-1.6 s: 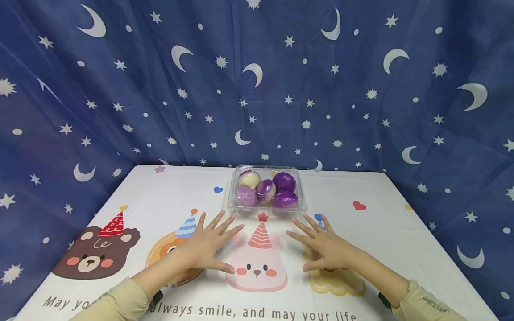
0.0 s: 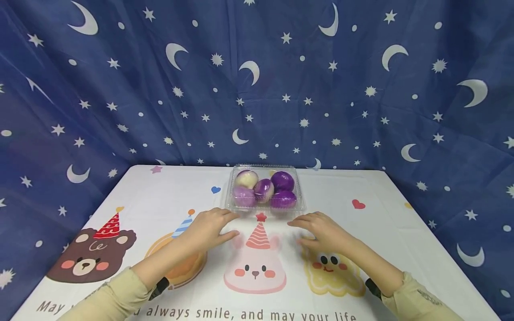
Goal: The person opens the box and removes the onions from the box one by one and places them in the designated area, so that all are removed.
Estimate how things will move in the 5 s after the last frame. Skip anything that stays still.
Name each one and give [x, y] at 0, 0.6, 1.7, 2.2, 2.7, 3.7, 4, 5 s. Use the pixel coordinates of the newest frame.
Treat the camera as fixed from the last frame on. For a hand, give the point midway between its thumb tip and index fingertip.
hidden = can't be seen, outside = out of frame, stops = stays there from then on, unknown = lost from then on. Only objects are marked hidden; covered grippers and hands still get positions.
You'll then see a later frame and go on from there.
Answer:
left hand: [239, 224] [228, 199] [222, 199] [224, 203] [225, 203] [228, 202] [229, 203] [225, 206]
right hand: [292, 233] [282, 215] [241, 204] [231, 202] [229, 205] [233, 202] [233, 202] [251, 207]

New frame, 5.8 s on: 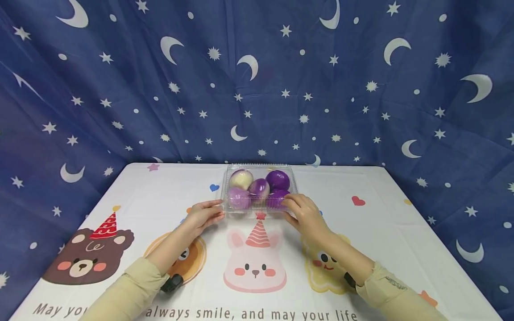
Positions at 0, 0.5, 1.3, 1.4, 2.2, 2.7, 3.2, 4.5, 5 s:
left hand: [221, 204] [216, 208] [246, 217] [252, 214] [272, 210] [274, 210] [273, 210] [286, 207] [288, 209]
right hand: [281, 209] [302, 208] [299, 210] [299, 209] [302, 207] stops

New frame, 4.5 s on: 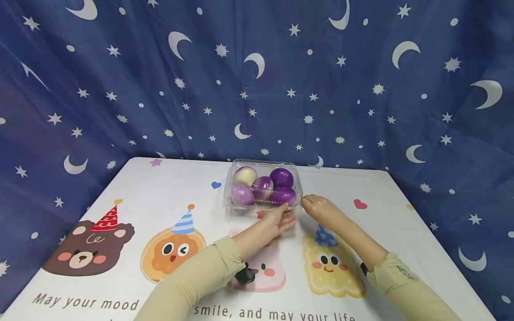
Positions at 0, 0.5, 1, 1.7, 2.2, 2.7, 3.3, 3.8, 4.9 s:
left hand: [289, 207] [290, 209] [289, 209] [287, 208] [283, 215] [272, 215] [242, 199] [235, 192] [236, 194]
right hand: [304, 206] [301, 205] [304, 188] [302, 183] [300, 176] [301, 171] [301, 170] [303, 162] [302, 149]

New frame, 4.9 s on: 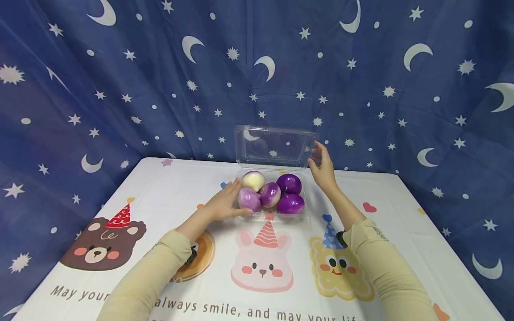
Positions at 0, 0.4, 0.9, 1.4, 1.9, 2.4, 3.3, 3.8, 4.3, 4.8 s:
clear plastic clamshell box: [271, 190] [274, 195] [275, 199] [276, 203] [278, 208] stops
right hand: [311, 151] [312, 152] [314, 161] [311, 169] [312, 174] [308, 179] [308, 179] [306, 179] [300, 186] [297, 200]

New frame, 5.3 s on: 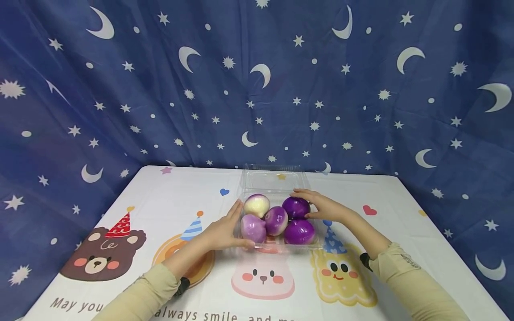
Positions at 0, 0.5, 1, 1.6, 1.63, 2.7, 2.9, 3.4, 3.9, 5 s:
dark purple onion: [296, 208] [296, 208] [294, 206] [294, 199] [294, 199] [302, 193] [306, 192] [312, 193] [320, 192] [328, 195]
right hand: [297, 206] [294, 210] [294, 207] [293, 199] [293, 198] [304, 192] [307, 191] [314, 191] [322, 191] [330, 193]

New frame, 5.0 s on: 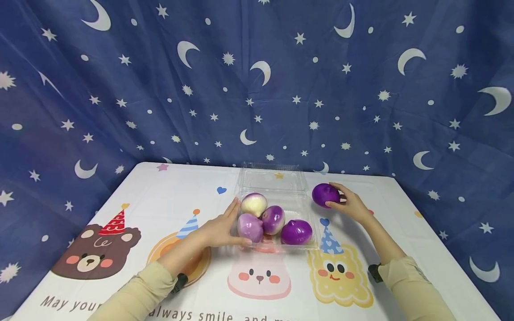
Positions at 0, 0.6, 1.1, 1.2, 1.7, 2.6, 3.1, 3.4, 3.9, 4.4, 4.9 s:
right hand: [328, 193] [326, 194] [326, 195] [326, 195] [326, 195] [328, 191] [329, 190] [327, 192] [322, 196] [304, 206] [294, 220]

